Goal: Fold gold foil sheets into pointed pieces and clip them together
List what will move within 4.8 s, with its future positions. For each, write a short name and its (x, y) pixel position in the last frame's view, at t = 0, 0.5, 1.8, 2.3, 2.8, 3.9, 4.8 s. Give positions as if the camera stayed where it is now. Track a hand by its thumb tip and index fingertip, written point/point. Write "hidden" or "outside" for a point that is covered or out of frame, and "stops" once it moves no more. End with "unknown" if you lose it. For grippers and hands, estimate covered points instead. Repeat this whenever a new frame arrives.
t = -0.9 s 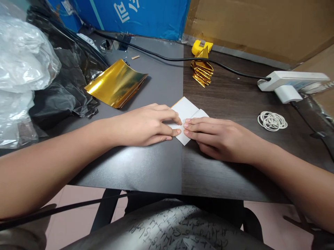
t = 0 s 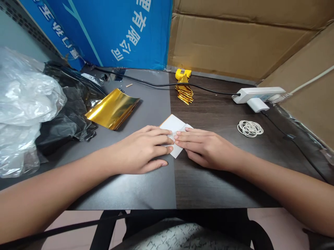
left hand: (167, 163)/(172, 152) (167, 164)/(174, 152) (165, 153)/(172, 144) (158, 140)/(169, 145) (163, 141)/(169, 141) (173, 157)/(181, 151) (172, 157)/(181, 152)
right hand: (187, 148)/(174, 144) (192, 133)/(184, 127) (180, 148)/(168, 135) (181, 147)/(168, 136) (181, 147)/(173, 139) (184, 148)/(180, 143) (184, 147)/(182, 143)

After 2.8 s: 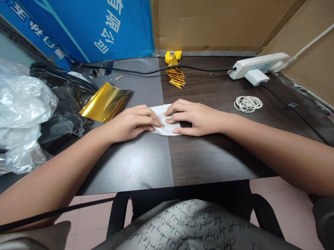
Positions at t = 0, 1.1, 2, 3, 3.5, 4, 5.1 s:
gold foil sheet with white backing: (165, 120) (170, 119) (170, 119) (170, 119) (169, 119) (169, 135) (176, 120)
left hand: (155, 127)/(161, 127) (167, 141)/(174, 134) (166, 142)/(175, 135) (163, 143)/(175, 135) (162, 142)/(161, 140) (164, 171)/(169, 151) (186, 114)/(173, 115)
right hand: (175, 131)/(167, 125) (177, 131)/(174, 127) (177, 131)/(176, 127) (178, 130)/(172, 127) (178, 131)/(173, 127) (192, 177)/(169, 146) (176, 119)/(189, 125)

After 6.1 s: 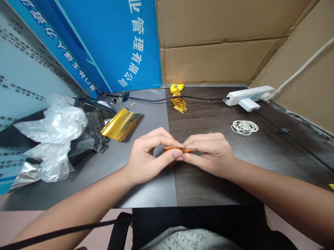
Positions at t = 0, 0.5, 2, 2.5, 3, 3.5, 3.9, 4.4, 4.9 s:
gold foil sheet with white backing: (178, 151) (178, 152) (176, 152) (178, 155) (180, 156) (181, 148) (181, 143) (180, 140) (176, 144)
left hand: (182, 152)/(184, 150) (182, 152)/(185, 149) (180, 149)/(180, 148) (177, 145)/(174, 145) (183, 144)/(171, 142) (185, 149)/(167, 152) (185, 146)/(169, 151) (182, 144)/(167, 152) (176, 149)/(158, 153)
right hand: (176, 156)/(180, 157) (176, 158)/(182, 159) (182, 151)/(183, 154) (183, 148)/(186, 152) (184, 141)/(188, 147) (184, 133)/(187, 137) (185, 128)/(189, 131) (184, 126)/(188, 130) (181, 133)/(182, 135)

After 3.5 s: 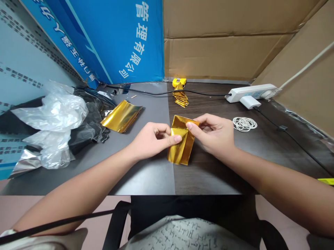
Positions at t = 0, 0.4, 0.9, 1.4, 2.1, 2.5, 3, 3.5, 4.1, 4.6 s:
gold foil sheet with white backing: (182, 140) (182, 135) (181, 133) (176, 137) (176, 139) (175, 139) (177, 138) (174, 136) (171, 147) (165, 187)
left hand: (186, 141)/(167, 144) (186, 138)/(169, 143) (182, 137)/(167, 144) (175, 142)/(158, 146) (175, 146)/(174, 143) (176, 150)/(175, 143) (176, 152)/(174, 148) (170, 137)/(172, 135) (161, 125)/(162, 127) (164, 126)/(164, 128)
right hand: (185, 125)/(188, 129) (186, 121)/(190, 124) (185, 119)/(188, 123) (181, 127)/(182, 128) (177, 132)/(173, 133) (179, 133)/(173, 129) (180, 133)/(173, 129) (177, 133)/(180, 134) (168, 169)/(166, 150) (169, 201)/(167, 195)

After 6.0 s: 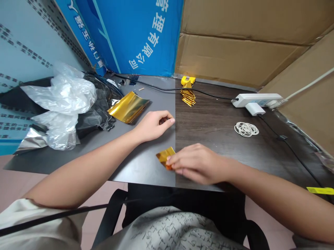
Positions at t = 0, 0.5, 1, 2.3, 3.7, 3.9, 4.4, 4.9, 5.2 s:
gold foil sheet with white backing: (169, 159) (178, 129) (176, 132) stops
left hand: (174, 120)/(172, 124) (174, 123)/(170, 127) (170, 128)/(165, 125) (167, 128)/(167, 128) (168, 133)/(169, 132) (166, 129)/(167, 130) (166, 130)/(166, 129) (167, 131)/(166, 134) (167, 133)/(166, 132)
right hand: (179, 172)/(172, 174) (183, 126)/(182, 124) (184, 130)/(180, 127) (178, 131)/(172, 128) (179, 131)/(170, 129) stops

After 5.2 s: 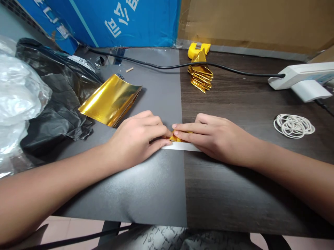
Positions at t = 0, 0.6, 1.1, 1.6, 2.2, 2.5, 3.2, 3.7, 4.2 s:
gold foil sheet with white backing: (182, 140) (181, 141) (181, 142) (181, 142) (180, 141) (180, 142) (181, 142) (183, 145) (171, 153)
left hand: (171, 141)/(169, 138) (169, 142)/(172, 140) (166, 145)/(168, 142) (165, 141)/(162, 145) (162, 142)/(164, 147) (163, 135)/(167, 142) (155, 134)/(160, 147) (158, 138)/(163, 147) (164, 136)/(177, 133)
right hand: (190, 138)/(174, 135) (189, 140)/(173, 134) (189, 142)/(173, 139) (190, 139)/(176, 139) (190, 139)/(174, 141) (189, 140)/(176, 142) (193, 138)/(172, 138) (193, 141)/(172, 141) (195, 151)/(179, 151)

